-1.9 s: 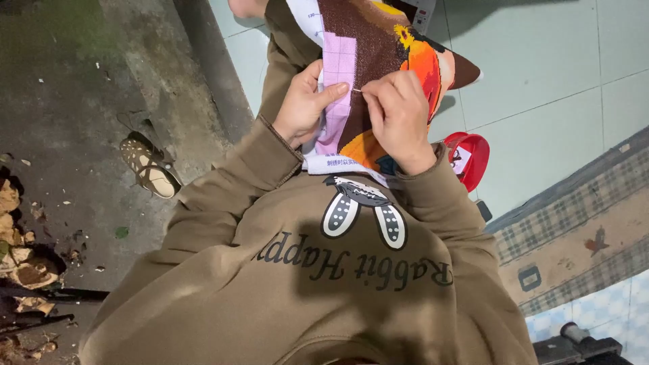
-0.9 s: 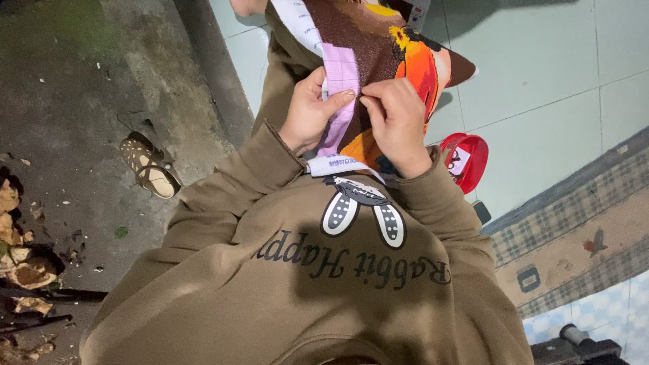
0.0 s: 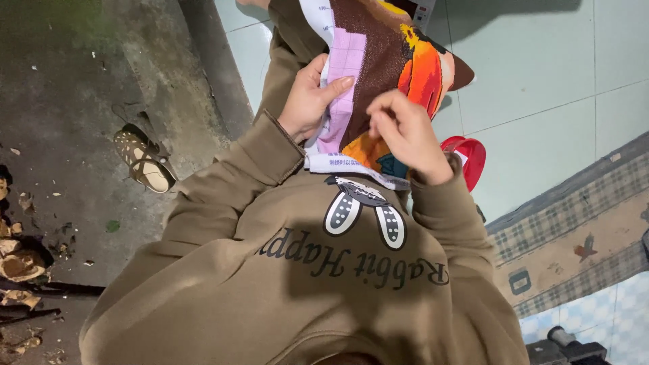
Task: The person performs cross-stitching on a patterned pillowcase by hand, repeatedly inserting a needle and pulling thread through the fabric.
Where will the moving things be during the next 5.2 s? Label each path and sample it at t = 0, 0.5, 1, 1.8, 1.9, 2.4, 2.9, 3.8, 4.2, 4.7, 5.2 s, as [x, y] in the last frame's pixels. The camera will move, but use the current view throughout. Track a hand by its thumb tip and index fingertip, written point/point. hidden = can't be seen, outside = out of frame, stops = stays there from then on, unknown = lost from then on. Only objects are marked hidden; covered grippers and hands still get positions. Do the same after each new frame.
patterned cross-stitch pillowcase: [379, 75] [381, 73] [382, 70] [384, 68] [384, 66] [382, 75] [382, 70] [381, 69] [381, 69] [383, 62] [383, 72]
right hand: [378, 117]/[372, 113] [373, 97]/[367, 87] [374, 89]/[373, 87] [373, 90]/[374, 86] [366, 87]/[363, 81] [430, 72]/[429, 69] [376, 93]/[370, 83] [380, 90]/[373, 85] [382, 89]/[373, 85] [363, 82]/[360, 79] [385, 136]/[385, 139]

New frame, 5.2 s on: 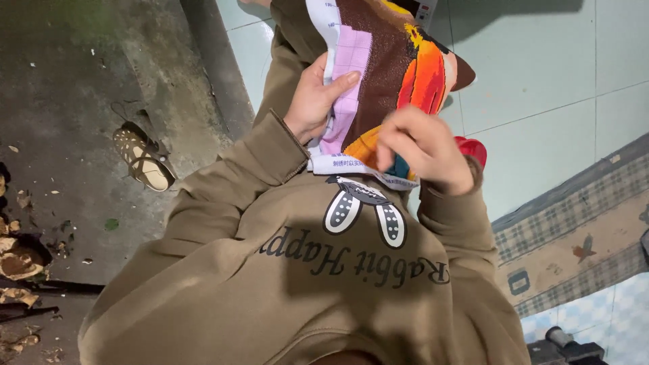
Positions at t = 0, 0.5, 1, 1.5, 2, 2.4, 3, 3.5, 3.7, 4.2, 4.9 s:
patterned cross-stitch pillowcase: [384, 73] [383, 69] [383, 67] [383, 66] [384, 61] [383, 76] [384, 80] [382, 81] [383, 79] [378, 77] [375, 86]
sewing needle with dark thread: [368, 83] [369, 81] [369, 80] [368, 81] [364, 76] [426, 70] [435, 104] [473, 107] hidden hidden hidden
left hand: [354, 80]/[355, 61] [353, 82]/[354, 63] [355, 81]/[356, 63] [356, 81]/[356, 64] [359, 85]/[360, 68] [354, 83]/[353, 63] [361, 119]/[359, 102] [354, 120]/[359, 96] [370, 137]/[379, 104] [354, 152]/[355, 126] [321, 88]/[333, 83]
right hand: [386, 138]/[386, 140] [379, 93]/[373, 82] [377, 84]/[376, 82] [383, 88]/[374, 83] [370, 82]/[366, 69] [485, 75]/[488, 70] [472, 106]/[476, 102] [521, 106]/[521, 113] [462, 131]/[463, 140] [397, 122]/[381, 123] [346, 155]/[341, 153]

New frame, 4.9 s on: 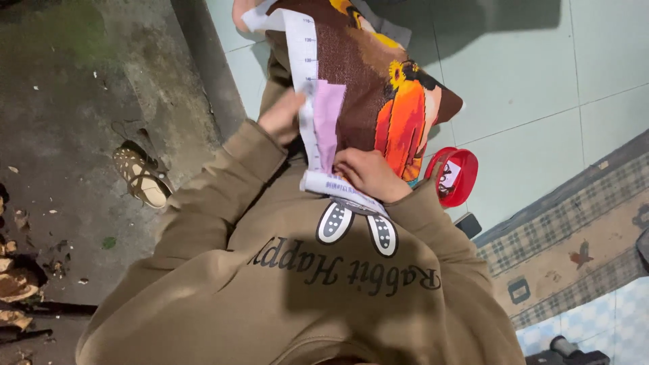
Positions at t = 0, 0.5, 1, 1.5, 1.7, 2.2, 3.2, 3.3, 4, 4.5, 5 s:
patterned cross-stitch pillowcase: [365, 98] [359, 92] [363, 91] [365, 91] [365, 94] [372, 93] [375, 99] [377, 98] stops
left hand: [314, 102]/[326, 96] [278, 7]/outside unknown
right hand: [340, 164]/[336, 161] [342, 172]/[333, 163] [342, 175]/[336, 159] [344, 175]/[338, 159] [344, 175]/[337, 163] [350, 170]/[343, 160] [383, 126]/[380, 121] [378, 124]/[372, 116] [377, 128]/[369, 114] stops

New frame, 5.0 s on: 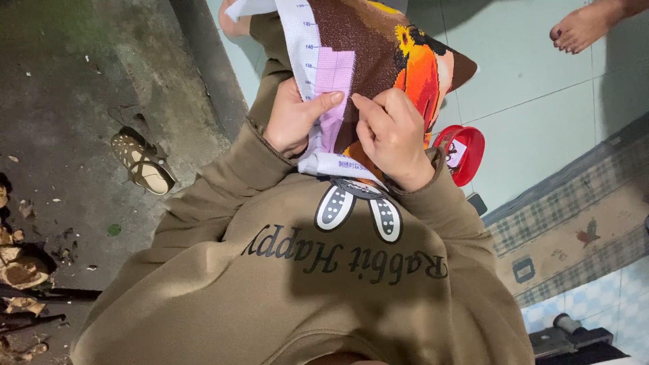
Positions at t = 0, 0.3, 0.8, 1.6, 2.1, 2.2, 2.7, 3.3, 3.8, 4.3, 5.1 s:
right hand: [365, 109]/[352, 98] [366, 95]/[358, 93] [370, 96]/[359, 97] [361, 98]/[360, 95] [444, 112]/[444, 111] [446, 147]/[450, 152] [368, 104]/[362, 96] [364, 106]/[351, 96] [362, 99]/[356, 94] [367, 98]/[356, 95] [410, 147]/[409, 155]

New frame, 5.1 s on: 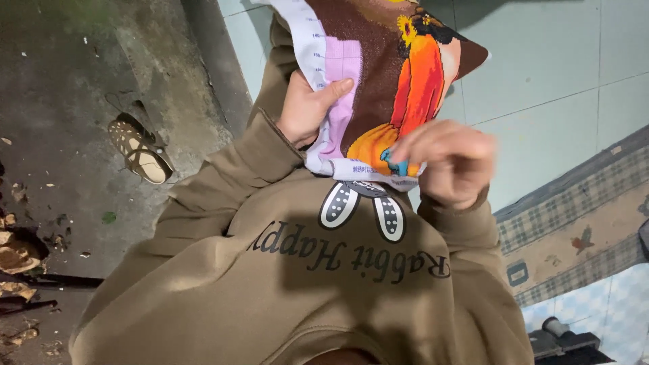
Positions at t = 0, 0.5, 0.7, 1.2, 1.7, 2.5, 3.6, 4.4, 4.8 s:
left hand: [345, 87]/[346, 76] [346, 84]/[348, 68] [346, 84]/[348, 71] [349, 81]/[351, 70] [350, 82]/[352, 68] [345, 80]/[347, 67] [345, 77]/[348, 65] stops
right hand: [425, 147]/[424, 155] [378, 95]/[371, 84] [376, 96]/[368, 82] [376, 86]/[372, 83] [380, 88]/[371, 83] [423, 106]/[420, 118] [372, 91]/[365, 78] [374, 84]/[369, 79] [377, 73]/[373, 69]

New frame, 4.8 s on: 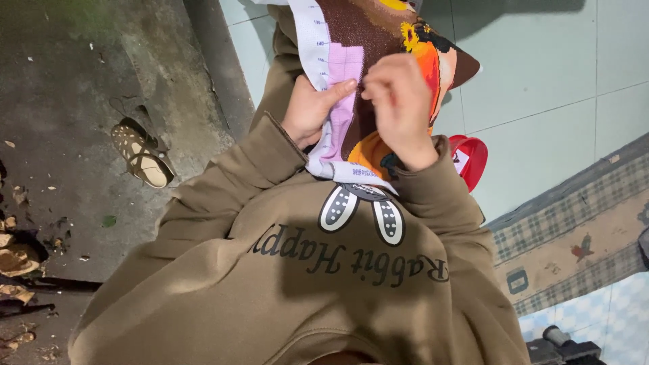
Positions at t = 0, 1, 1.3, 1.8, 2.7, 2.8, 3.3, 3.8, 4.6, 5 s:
right hand: [377, 79]/[372, 75] [374, 100]/[373, 96] [398, 98]/[400, 98] [448, 111]/[441, 111] [370, 96]/[363, 81] [371, 97]/[364, 82] [372, 94]/[368, 81] [372, 87]/[368, 81] [381, 89]/[371, 81] [405, 88]/[403, 89]

